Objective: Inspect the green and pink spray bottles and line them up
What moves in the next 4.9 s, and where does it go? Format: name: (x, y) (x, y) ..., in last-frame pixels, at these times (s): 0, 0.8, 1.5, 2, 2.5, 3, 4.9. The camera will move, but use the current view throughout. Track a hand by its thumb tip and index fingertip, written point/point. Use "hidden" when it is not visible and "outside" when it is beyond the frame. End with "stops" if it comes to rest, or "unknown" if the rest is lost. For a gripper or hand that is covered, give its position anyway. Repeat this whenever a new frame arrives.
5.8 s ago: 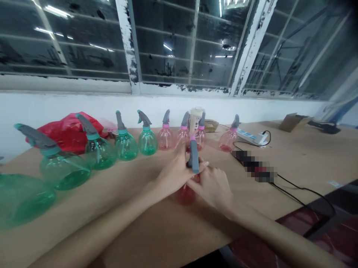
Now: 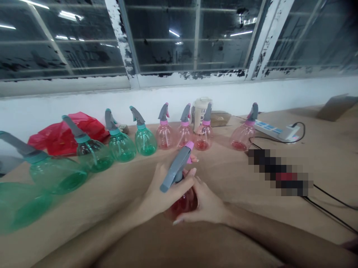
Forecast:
right hand: (176, 228)/(175, 171) (177, 225)/(176, 171) (176, 227)/(173, 174) (177, 225)/(175, 175) (180, 222)/(176, 178) (183, 222)/(176, 179) unknown

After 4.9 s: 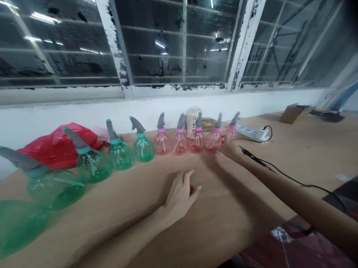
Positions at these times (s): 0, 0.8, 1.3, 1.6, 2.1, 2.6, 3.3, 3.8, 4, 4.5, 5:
pink spray bottle with grey trigger: (230, 131) (231, 134) (239, 128) (266, 138) (216, 176) (201, 179) (194, 172) (197, 172) stops
left hand: (197, 187)/(193, 173) (197, 188)/(193, 173) (197, 188)/(195, 174) (197, 188)/(195, 174) (184, 173)/(183, 171) (178, 167)/(178, 166) (192, 157)/(190, 156) (196, 158)/(195, 160) (198, 157)/(195, 158) (193, 163)/(193, 162) (197, 160)/(194, 163)

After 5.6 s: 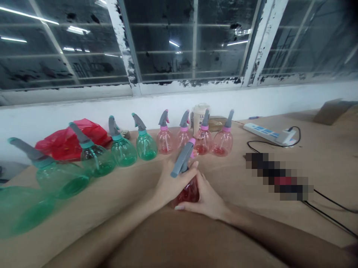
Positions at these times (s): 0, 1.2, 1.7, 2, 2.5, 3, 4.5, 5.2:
left hand: (196, 163)/(192, 162) (195, 166)/(194, 171) (197, 164)/(195, 165) (196, 164)/(194, 167) (197, 165)/(196, 170) (197, 165)/(193, 164) stops
right hand: (177, 211)/(183, 169) (179, 209)/(183, 167) (178, 210)/(184, 167) (179, 208)/(183, 168) (179, 209)/(183, 169) (179, 210)/(184, 168) (179, 210)/(184, 162) (179, 213)/(185, 160)

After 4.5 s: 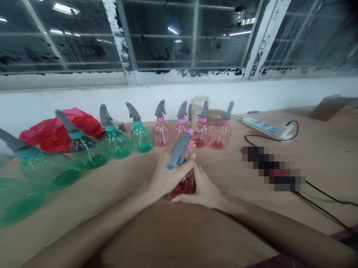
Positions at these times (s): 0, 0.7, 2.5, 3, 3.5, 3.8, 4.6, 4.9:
pink spray bottle with grey trigger: (183, 176) (183, 178) hidden (244, 140) stops
green spray bottle with grey trigger: (18, 200) (18, 200) (18, 200) (18, 200) (18, 200) (18, 200) (18, 200) outside
black smartphone with cable: (272, 168) (272, 168) (272, 168) (272, 168) (279, 171) (281, 167) (279, 164) (279, 164)
left hand: (194, 156)/(190, 156) (194, 156)/(191, 157) (207, 196)/(204, 173) (207, 197)/(205, 174) (205, 195)/(204, 172) (205, 195)/(204, 172) (131, 204)/(134, 189) outside

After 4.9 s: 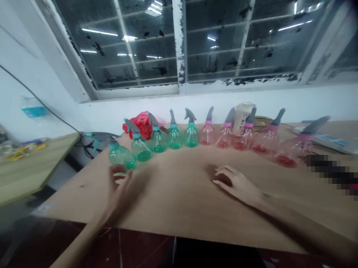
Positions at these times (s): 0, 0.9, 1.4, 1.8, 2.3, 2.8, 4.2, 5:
green spray bottle with grey trigger: (120, 155) (117, 161) (177, 166) (242, 171) (245, 171) (240, 169) stops
left hand: (133, 170)/(125, 168) (127, 169)/(116, 162) unknown
right hand: (217, 181)/(216, 177) (196, 212)/(189, 192) (225, 198)/(218, 174) (244, 159)/(237, 145) (241, 154)/(234, 143) (235, 150)/(231, 146) (236, 152)/(230, 144) (238, 150)/(237, 148)

